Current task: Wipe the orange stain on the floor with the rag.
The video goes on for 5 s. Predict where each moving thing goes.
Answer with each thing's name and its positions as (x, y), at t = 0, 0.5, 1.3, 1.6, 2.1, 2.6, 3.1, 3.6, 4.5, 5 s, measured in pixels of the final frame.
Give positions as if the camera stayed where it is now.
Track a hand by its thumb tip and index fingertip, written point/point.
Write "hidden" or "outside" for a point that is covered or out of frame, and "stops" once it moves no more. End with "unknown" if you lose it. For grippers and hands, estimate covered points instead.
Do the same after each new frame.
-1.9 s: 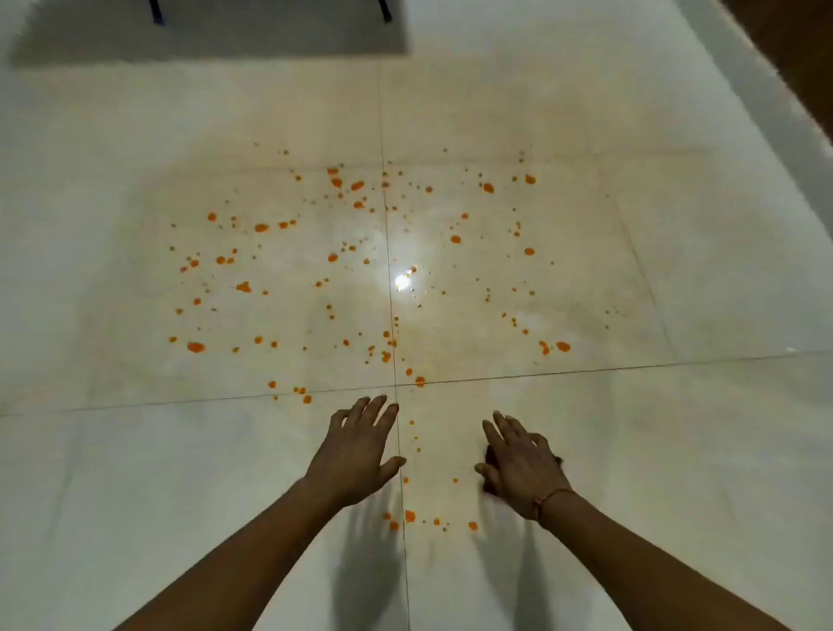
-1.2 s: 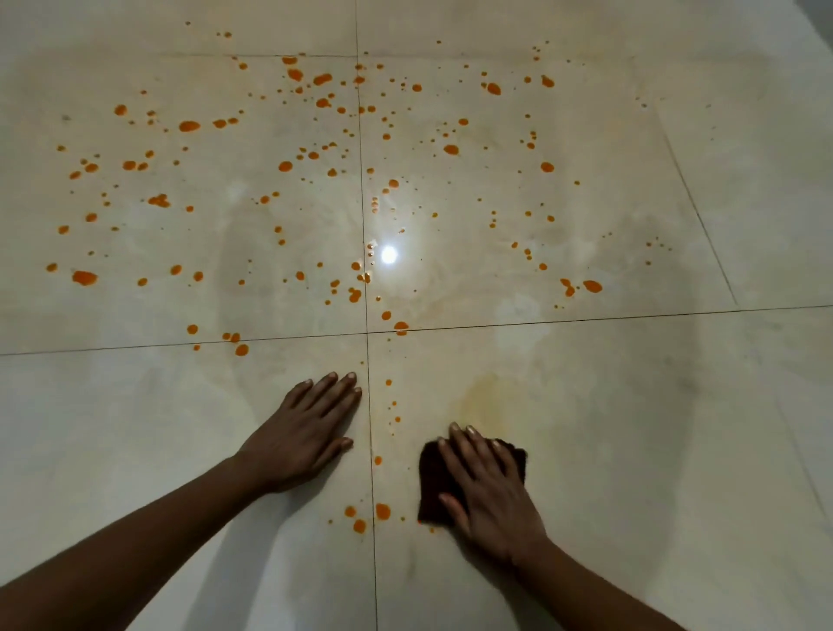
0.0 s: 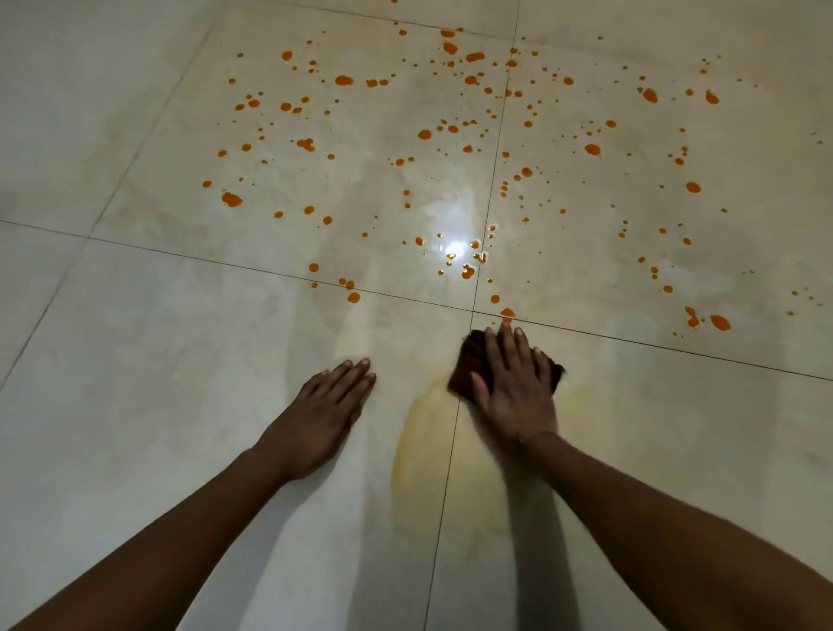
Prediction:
dark brown plaid rag: (502, 371) (422, 437) (452, 482) (406, 401) (444, 408) (418, 320) (354, 264) (324, 347) (478, 257) (484, 247)
left hand: (354, 406)/(370, 370) (344, 398)/(349, 360) (347, 397)/(338, 361) (306, 364)/(282, 332) (296, 357)/(278, 324) (285, 321)/(278, 295) (275, 324)/(273, 300) (263, 318)/(268, 290) (378, 355)/(349, 261) (378, 355)/(352, 261)
right hand: (474, 373)/(491, 330) (395, 452)/(404, 394) (430, 503)/(431, 436) (378, 412)/(392, 359) (419, 419)/(432, 365) (394, 328)/(408, 282) (323, 271)/(338, 232) (302, 367)/(295, 320) (455, 264)/(466, 226) (461, 254)/(475, 217)

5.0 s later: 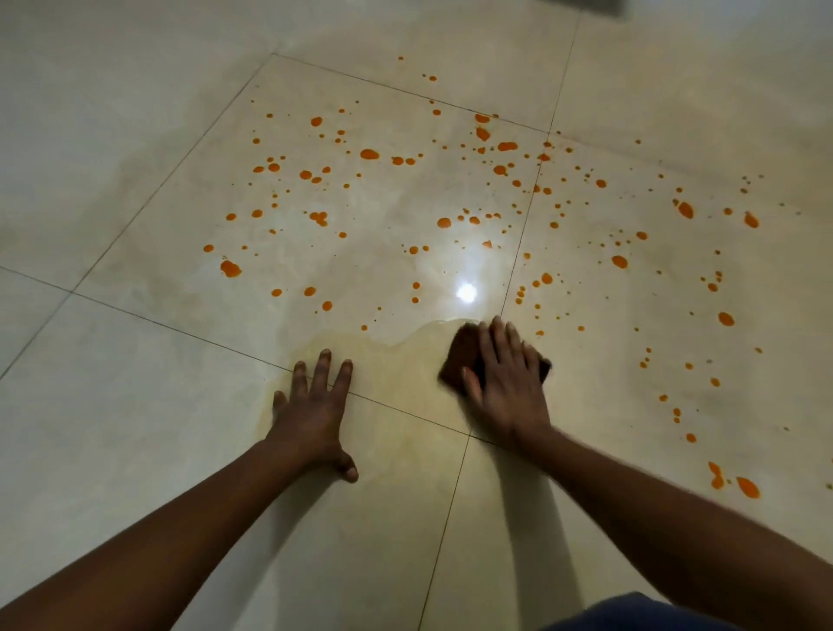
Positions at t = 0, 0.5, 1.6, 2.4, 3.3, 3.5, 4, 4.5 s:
dark brown plaid rag: (492, 363) (470, 414) (327, 320) (264, 259) (211, 290) (241, 235) (232, 213) (201, 318)
left hand: (358, 474)/(347, 358) (357, 471)/(344, 359) (255, 365)/(245, 275) (181, 340)/(150, 256) (158, 334)/(122, 248) stops
right hand: (466, 369)/(486, 325) (445, 433)/(450, 377) (301, 331)/(316, 284) (234, 270)/(259, 231) (184, 311)/(189, 264) (211, 247)/(229, 211) (204, 220)/(228, 186) (180, 348)/(170, 305)

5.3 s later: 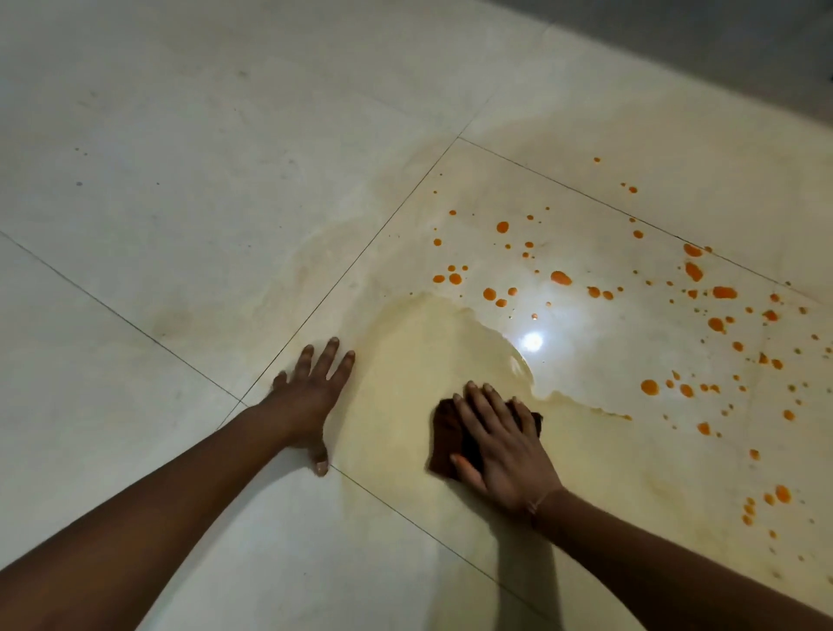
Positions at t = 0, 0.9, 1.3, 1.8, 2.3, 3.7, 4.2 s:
dark brown plaid rag: (482, 438) (427, 394) (460, 405) (517, 441) (571, 397) (510, 312) (543, 279)
left hand: (325, 472)/(346, 349) (348, 464)/(349, 350) (339, 460)/(348, 348) (391, 473)/(373, 353) (403, 485)/(459, 379) (385, 298)/(400, 211) (385, 299)/(398, 208)
right hand: (454, 458)/(459, 399) (399, 405)/(420, 357) (430, 417)/(453, 367) (487, 462)/(492, 402) (550, 409)/(546, 356) (482, 321)/(498, 280) (514, 282)/(543, 255)

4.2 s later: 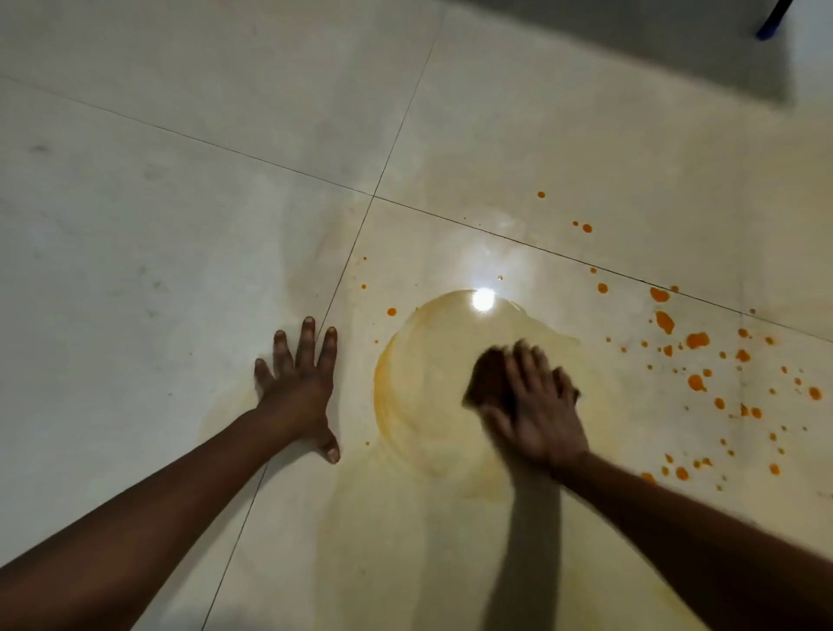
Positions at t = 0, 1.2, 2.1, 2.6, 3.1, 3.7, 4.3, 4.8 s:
dark brown plaid rag: (518, 385) (385, 440) (528, 333) (645, 471) (728, 477) (707, 551) (788, 610) outside
left hand: (338, 463)/(324, 327) (276, 461)/(277, 325) (435, 422)/(448, 304) (534, 442)/(564, 331) (533, 440)/(607, 359) (592, 489)/(659, 394) (624, 526)/(715, 468) (626, 538)/(717, 471)
right hand: (487, 398)/(510, 346) (370, 482)/(352, 414) (495, 343)/(516, 299) (608, 479)/(641, 429) (690, 460)/(738, 440) (666, 549)/(709, 507) (754, 581)/(807, 579) (757, 605)/(803, 601)

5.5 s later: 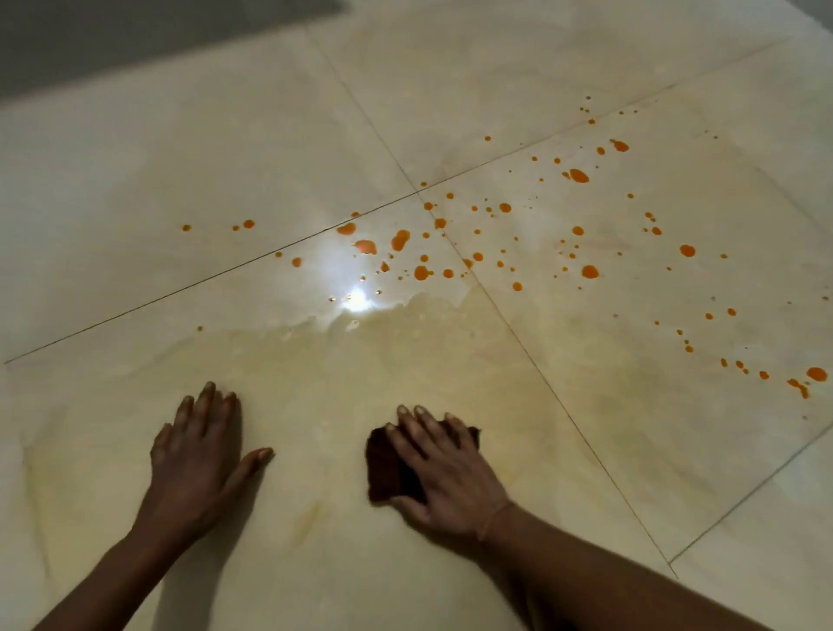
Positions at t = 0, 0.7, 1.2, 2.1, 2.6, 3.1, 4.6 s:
dark brown plaid rag: (419, 462) (407, 433) (421, 429) (319, 402) (283, 369) (302, 338) (254, 233)
left hand: (266, 447)/(228, 398) (255, 451)/(227, 406) (194, 495)/(155, 453) (178, 499)/(160, 458) (181, 496)/(161, 457) (233, 495)/(163, 441) (149, 309)/(114, 278)
right hand: (395, 494)/(395, 423) (424, 373)/(427, 392) (399, 443)/(397, 388) (295, 417)/(283, 364) (255, 385)/(254, 334) (287, 358)/(261, 318) (225, 243)/(233, 207)

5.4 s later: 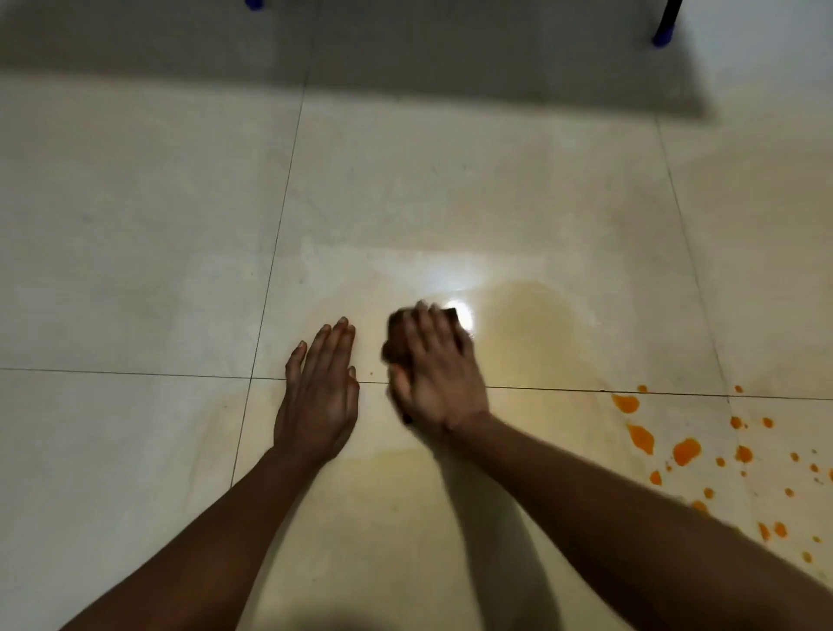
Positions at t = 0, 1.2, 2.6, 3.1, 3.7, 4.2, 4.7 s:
dark brown plaid rag: (420, 358) (619, 451) (721, 533) (758, 501) outside outside (743, 387)
left hand: (347, 372)/(350, 330) (529, 373)/(517, 329) (634, 440)/(621, 383) (632, 441)/(617, 386) (702, 465)/(690, 405) (666, 411)/(646, 359) (637, 394)/(640, 355)
right hand: (397, 366)/(414, 313) (598, 454)/(612, 398) (688, 535)/(716, 477) (740, 496)/(761, 448) (773, 628)/(812, 577) (819, 502)/outside (726, 383)/(753, 351)

